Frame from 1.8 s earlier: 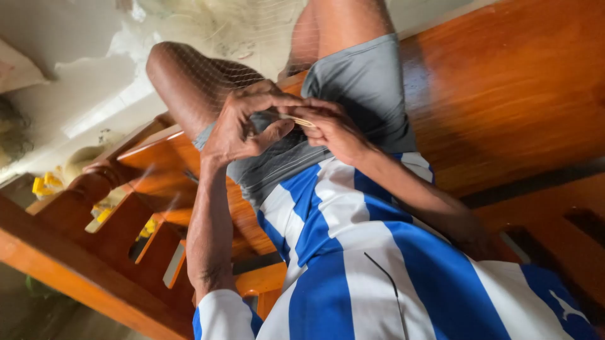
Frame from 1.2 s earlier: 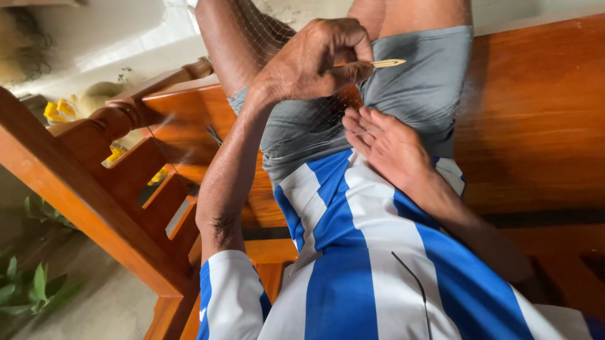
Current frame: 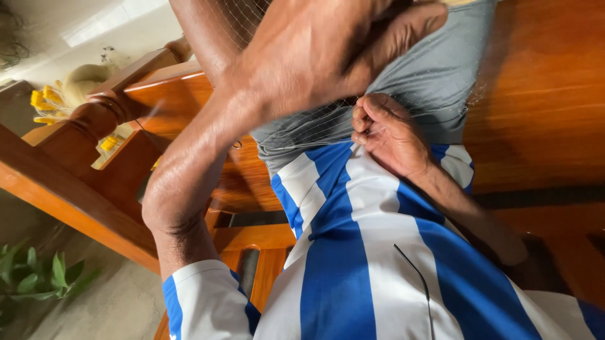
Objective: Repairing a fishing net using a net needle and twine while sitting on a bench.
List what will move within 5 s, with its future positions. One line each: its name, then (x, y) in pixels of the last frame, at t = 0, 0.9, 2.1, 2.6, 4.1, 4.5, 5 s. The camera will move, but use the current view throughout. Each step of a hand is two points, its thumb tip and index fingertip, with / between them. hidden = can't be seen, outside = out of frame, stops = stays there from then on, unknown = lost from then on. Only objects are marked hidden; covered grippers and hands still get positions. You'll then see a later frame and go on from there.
wooden net needle: (368, 53) (444, 63) (322, 108) (329, 107) (349, 161) (344, 171) (343, 156)
nylon fishing net: (326, 121) (275, 27) (315, 83) (314, 80) (314, 105) (310, 105) (304, 107)
right hand: (368, 105)/(367, 106) (359, 102)/(356, 105) (362, 103)/(357, 100) (366, 104)/(359, 103) (347, 110)/(346, 118) (357, 104)/(354, 117) (364, 119)/(354, 111)

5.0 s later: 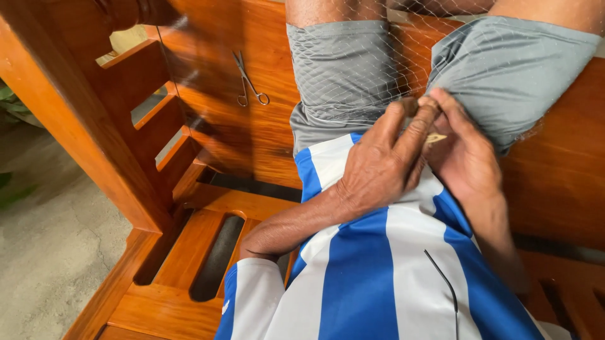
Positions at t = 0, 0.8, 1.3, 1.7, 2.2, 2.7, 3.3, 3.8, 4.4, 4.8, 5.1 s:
wooden net needle: (432, 139) (362, 134) (415, 139) (457, 144) (506, 149) (511, 146) (509, 167) (508, 165) (525, 159) (493, 151) (486, 170)
small metal scissors: (248, 80) (248, 80) (238, 85) (312, 105) (468, 148) (446, 133) (406, 112) (411, 108) (240, 68) (236, 71) (250, 73)
nylon fishing net: (397, 76) (408, 75) (420, 61) (407, 70) (406, 73) (411, 72) (403, 75) (406, 72) (411, 66) (404, 62) (405, 63)
left hand: (432, 140)/(434, 99) (303, 101)/(311, 73) (249, 88)/(239, 80) (404, 152)/(421, 135) (454, 160)/(453, 160) (430, 157)/(449, 131) (388, 138)/(411, 113) (392, 133)/(416, 115) (253, 81)/(252, 77) (250, 91)/(250, 95) (275, 71)/(267, 54)
right hand: (450, 110)/(437, 99) (362, 143)/(346, 145) (393, 132)/(380, 132) (415, 138)/(406, 117) (476, 138)/(457, 130) (479, 133)/(470, 121) (467, 152)/(458, 152) (464, 153)/(457, 154) (491, 149)/(480, 145) (473, 153)/(459, 145) (466, 151)/(470, 144)

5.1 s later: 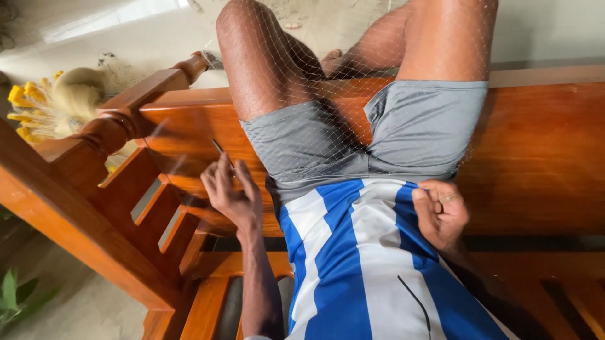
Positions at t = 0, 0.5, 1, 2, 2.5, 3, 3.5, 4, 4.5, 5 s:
wooden net needle: (439, 205) hidden hidden (505, 74) (502, 109) (462, 128) (424, 146) (376, 186) (433, 155) (437, 138)
nylon fishing net: (348, 127) (352, 126) (363, 130) (373, 116) (387, 129) (363, 100) (327, 123) (328, 129) (339, 127) (335, 121)
left hand: (240, 162)/(230, 152) (353, 200)/(343, 174) (343, 162)/(358, 119) (319, 202)/(317, 203) (339, 245)/(336, 241) (253, 165)/(258, 157) (167, 122)/(175, 120) (274, 198)/(255, 146) (298, 169)/(299, 165) (318, 192)/(260, 143)
right hand: (418, 191)/(419, 184) (416, 175)/(439, 158) (442, 161)/(444, 167) (475, 83)/(478, 110) (472, 102)/(479, 131) (462, 106)/(471, 131) (410, 133)/(400, 135) (372, 160)/(369, 150) (410, 172)/(439, 143) (410, 132)/(436, 110)

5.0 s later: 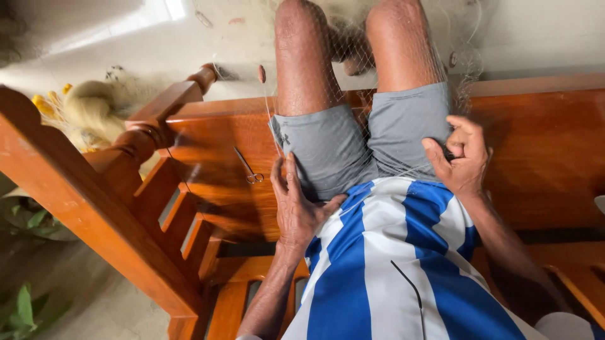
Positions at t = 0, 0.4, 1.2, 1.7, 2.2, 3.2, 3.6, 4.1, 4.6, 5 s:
wooden net needle: (450, 145) (451, 134) (467, 114) (486, 121) (509, 130) (456, 204) (478, 195) (438, 162) (351, 174) (296, 181)
nylon fishing net: (359, 132) (350, 131) (360, 139) (360, 130) (368, 134) (388, 150) (388, 152) (372, 149) (345, 151) (338, 147)
left hand: (344, 197)/(291, 154) (331, 204)/(289, 167) (331, 198)/(292, 167) (336, 189)/(299, 161) (290, 158)/(283, 175) (304, 170)/(303, 172) (309, 173)/(311, 177) (295, 186)/(299, 198) (263, 176)/(265, 176) (324, 200)/(319, 181)
right hand: (427, 141)/(449, 121) (417, 164)/(434, 127) (459, 135)/(454, 119) (473, 126)/(473, 111) (488, 136)/(480, 131) (457, 191)/(448, 191) (474, 189)/(459, 189) (439, 159)/(427, 157) (456, 142)/(442, 132) (373, 208)/(368, 222)

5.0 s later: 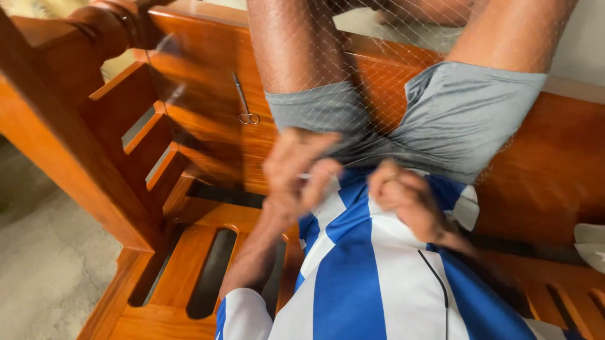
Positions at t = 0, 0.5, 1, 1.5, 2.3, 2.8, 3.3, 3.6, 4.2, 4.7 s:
wooden net needle: (298, 132) (214, 123) (237, 108) stops
small metal scissors: (244, 101) (244, 101) (242, 92) (303, 126) (440, 201) (365, 224) (332, 145) (327, 129) (339, 120) (342, 116)
nylon fishing net: (373, 99) (368, 108) (379, 111) (379, 111) (379, 111) (379, 111) (376, 85) (383, 89) (383, 100) (384, 104)
left hand: (337, 164)/(336, 138) (197, 93)/(200, 108) (242, 107)/(233, 93) (291, 140)/(299, 130) (409, 222)/(421, 213) (356, 239)/(365, 226) (335, 183)/(343, 150) (335, 167)/(339, 136) (339, 152)/(342, 125) (332, 151)/(343, 124)
right hand: (382, 186)/(371, 200) (396, 189)/(408, 208) (433, 184)/(423, 198) (375, 200)/(366, 163) (463, 183)/(446, 165) (428, 200)/(412, 179) (408, 104)/(391, 88) (366, 96)/(366, 78) (368, 97)/(364, 92) (372, 99)/(365, 101)

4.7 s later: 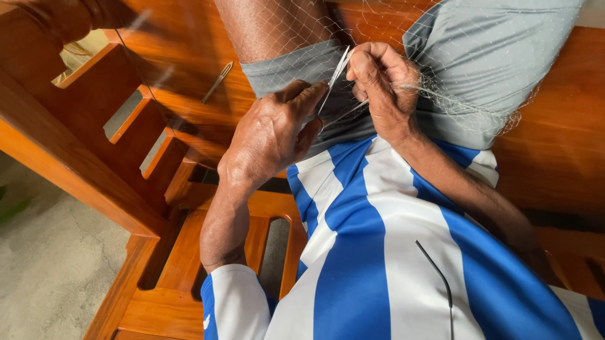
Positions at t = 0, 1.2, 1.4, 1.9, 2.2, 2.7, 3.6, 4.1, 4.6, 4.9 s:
small metal scissors: (332, 82) (322, 99) (303, 93) (354, 126) (359, 127) (348, 102) (347, 94) (356, 92) (308, 61) (308, 64)
nylon fishing net: (373, 61) (372, 61) (370, 59) (368, 74) (366, 73) (364, 67) (367, 61) (383, 47) (376, 41) (375, 33)
left hand: (316, 122)/(326, 90) (325, 132)/(326, 100) (320, 126)/(311, 91) (367, 159)/(353, 118) (368, 167)/(371, 127) (349, 140)/(361, 104) (354, 132)/(360, 97) (361, 125)/(357, 84) (329, 95)/(316, 56) (328, 100)/(316, 63)
right hand: (359, 57)/(353, 61) (359, 51)/(365, 51) (345, 68)/(345, 47) (342, 68)/(348, 65) (345, 69)/(348, 64) (354, 66)/(347, 70) (351, 65)/(348, 67) (361, 57)/(358, 52) (368, 42)/(358, 32) (356, 22)/(356, 19)

